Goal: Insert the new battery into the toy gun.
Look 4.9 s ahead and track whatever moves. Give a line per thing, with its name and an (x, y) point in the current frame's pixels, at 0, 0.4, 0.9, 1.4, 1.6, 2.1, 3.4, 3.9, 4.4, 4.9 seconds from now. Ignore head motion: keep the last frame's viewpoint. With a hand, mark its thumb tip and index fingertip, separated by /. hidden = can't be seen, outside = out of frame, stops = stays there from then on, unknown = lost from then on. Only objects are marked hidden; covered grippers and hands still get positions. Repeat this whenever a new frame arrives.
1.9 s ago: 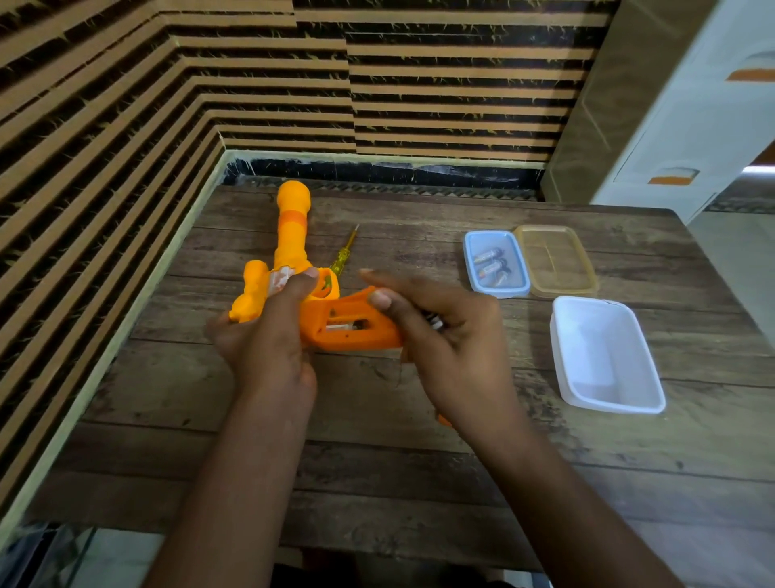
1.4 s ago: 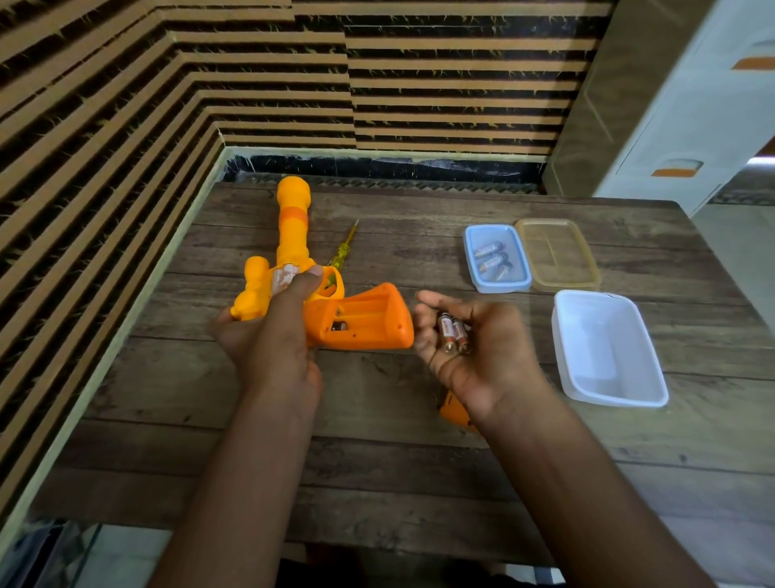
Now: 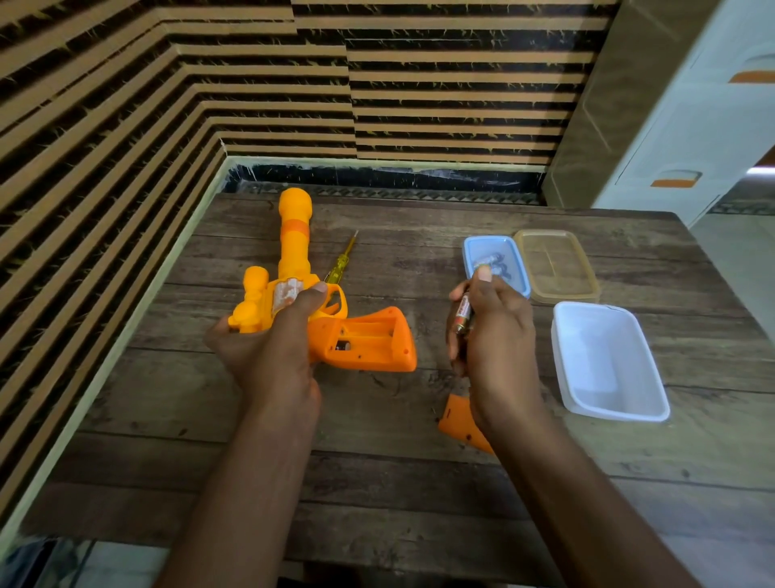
white AA battery: (463, 313) (403, 325) (390, 339) (383, 349) (368, 345) (373, 345) (371, 358) (371, 355) (365, 357) (371, 358)
white AA battery: (452, 333) (441, 314) (432, 328) (438, 344) (443, 338) (432, 348) (430, 346) (442, 342) (439, 341) (453, 322)
right hand: (487, 265)/(453, 297) (397, 287)/(415, 299) (372, 315)/(396, 319) (376, 329)/(380, 338) (376, 335)/(389, 346) (368, 343)/(387, 345) (369, 338)/(380, 350) (378, 341)/(408, 372) (377, 345)/(413, 366) (455, 306)/(441, 297)

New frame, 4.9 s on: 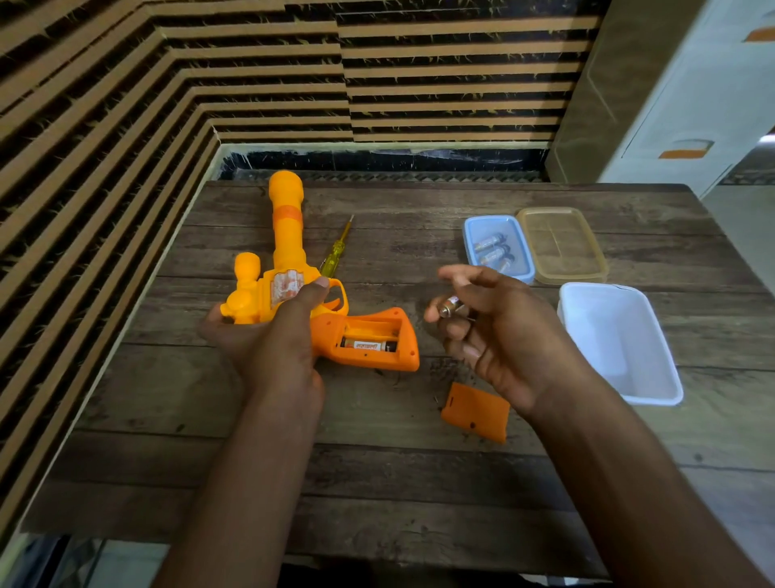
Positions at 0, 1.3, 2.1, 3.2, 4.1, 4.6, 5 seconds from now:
orange and yellow toy gun: (287, 285) (294, 285) (298, 290) stops
white AA battery: (369, 346) (371, 350) (368, 356) (369, 354) (380, 363) (379, 356) (380, 356)
white AA battery: (452, 306) (381, 317) hidden hidden hidden (380, 342) (382, 342)
orange battery cover: (476, 411) (476, 411) (476, 411) (476, 411) (476, 411) (476, 411) (460, 405)
left hand: (325, 276)/(259, 280) (338, 289)/(304, 290) (336, 285)/(321, 292) (338, 287)/(317, 284) (337, 292)/(313, 287) (334, 283)/(304, 282) (339, 283)/(317, 284)
right hand: (453, 289)/(439, 280) (368, 329)/(369, 313) (366, 332)/(341, 316) (368, 328)/(348, 317) (364, 346)/(369, 332) (423, 325)/(423, 337) (468, 412)/(467, 379)

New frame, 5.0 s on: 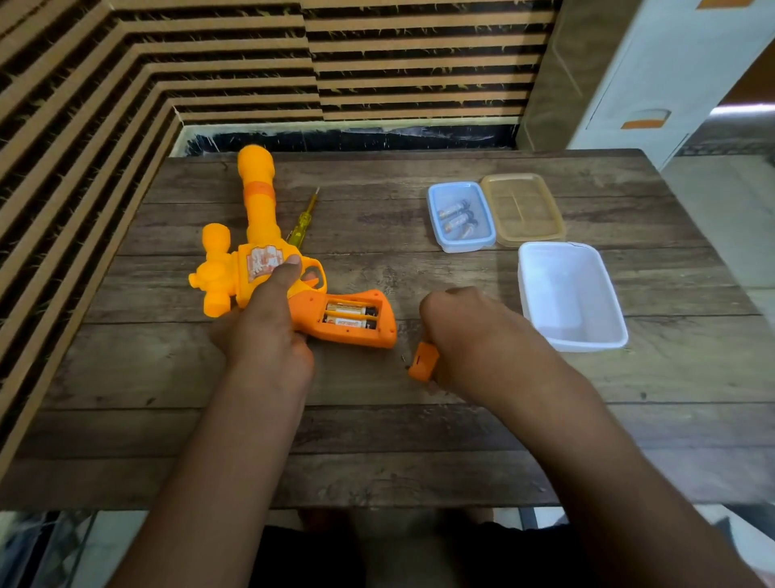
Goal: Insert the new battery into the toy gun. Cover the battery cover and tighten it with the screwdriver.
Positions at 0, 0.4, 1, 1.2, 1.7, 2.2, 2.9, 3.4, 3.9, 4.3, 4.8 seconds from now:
white AA battery: (350, 323) (351, 323) (357, 323) (347, 322) (335, 321) hidden hidden hidden hidden hidden hidden
white AA battery: (351, 309) (352, 310) (353, 311) (342, 310) (335, 310) hidden hidden hidden hidden hidden hidden
orange battery cover: (425, 360) (422, 341) (378, 287) (377, 300) (366, 315) (349, 332) (349, 324) (350, 311) stops
small metal screw: hidden hidden hidden hidden hidden hidden hidden hidden hidden (406, 366) (401, 316)
right hand: (433, 367)/(430, 334) (418, 345)/(422, 324) (358, 295)/(375, 279) (359, 300)/(369, 283) (356, 327)/(370, 308) (331, 357)/(339, 326) (337, 347)/(342, 311) (347, 325)/(349, 304) (394, 277)/(396, 286) (424, 350)/(401, 350) (425, 307)/(404, 308)

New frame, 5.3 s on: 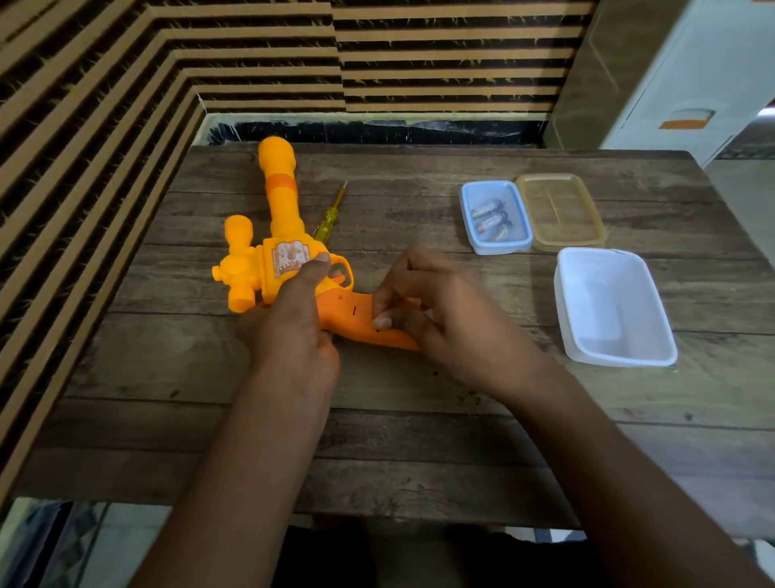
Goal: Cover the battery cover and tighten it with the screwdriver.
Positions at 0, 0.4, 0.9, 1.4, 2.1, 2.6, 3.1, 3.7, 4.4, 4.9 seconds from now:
orange and yellow toy gun: (291, 256) (290, 255) (292, 258) (290, 258) (268, 257) (272, 258) (296, 254) (322, 248) stops
orange battery cover: (367, 318) (365, 318) (366, 320) (371, 321) (351, 330) (354, 330) (389, 318) (412, 311) stops
small metal screw: hidden hidden hidden hidden (349, 343) (351, 342) (389, 329) (413, 319) stops
yellow screwdriver: (331, 213) (331, 213) (331, 213) (331, 213) (331, 213) (363, 235) (408, 260) (483, 219) (452, 249) (442, 252)
left hand: (330, 251)/(301, 253) (330, 250)/(299, 254) (334, 254)/(300, 256) (330, 255)/(301, 261) (309, 263)/(282, 267) (317, 267)/(286, 262) (346, 265)/(313, 258) (377, 261)/(371, 252) (400, 281)/(384, 269) (399, 280)/(382, 266)
right hand: (392, 316)/(380, 318) (378, 323)/(376, 319) (367, 337)/(373, 322) (369, 337)/(380, 320) (355, 233)/(313, 197) (372, 248)/(363, 225) (434, 278)/(409, 247) (476, 213)/(472, 216) (449, 242)/(448, 250) (424, 262)/(447, 183)

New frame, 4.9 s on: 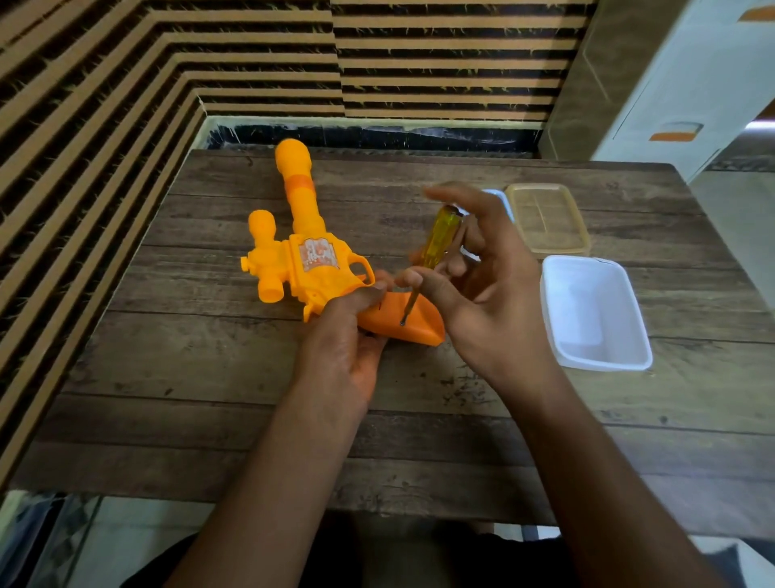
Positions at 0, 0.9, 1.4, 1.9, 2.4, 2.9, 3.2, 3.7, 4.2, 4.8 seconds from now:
yellow screwdriver: (429, 258) (423, 270) (424, 271) (426, 272) (424, 272) (423, 272) (426, 274) (431, 274) (423, 275) (430, 272)
right hand: (412, 267)/(433, 194) (427, 254)/(422, 219) (426, 244)/(421, 223) (433, 248)/(419, 226) (433, 259)/(415, 230) (438, 272)/(414, 230) (416, 259)/(414, 232) (413, 257)/(417, 226) (420, 265)/(415, 230) (414, 259)/(422, 216)

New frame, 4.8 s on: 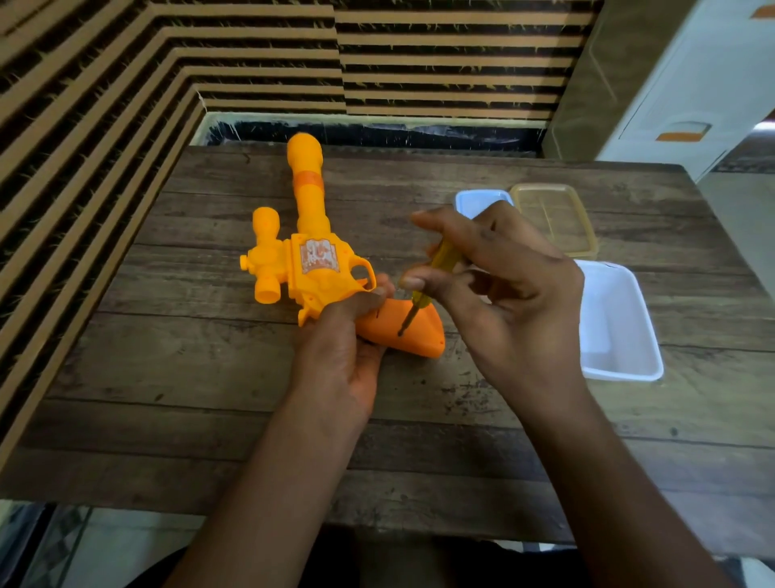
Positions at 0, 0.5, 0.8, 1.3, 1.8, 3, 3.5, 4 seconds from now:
yellow screwdriver: (432, 276) (421, 280) (426, 281) (422, 283) (423, 281) (420, 282) (422, 279) (413, 280)
right hand: (415, 263)/(424, 217) (410, 264)/(413, 232) (425, 261)/(418, 230) (416, 269)/(407, 235) (422, 270)/(407, 245) (419, 277)/(404, 236) (408, 274)/(404, 241) (413, 273)/(398, 227)

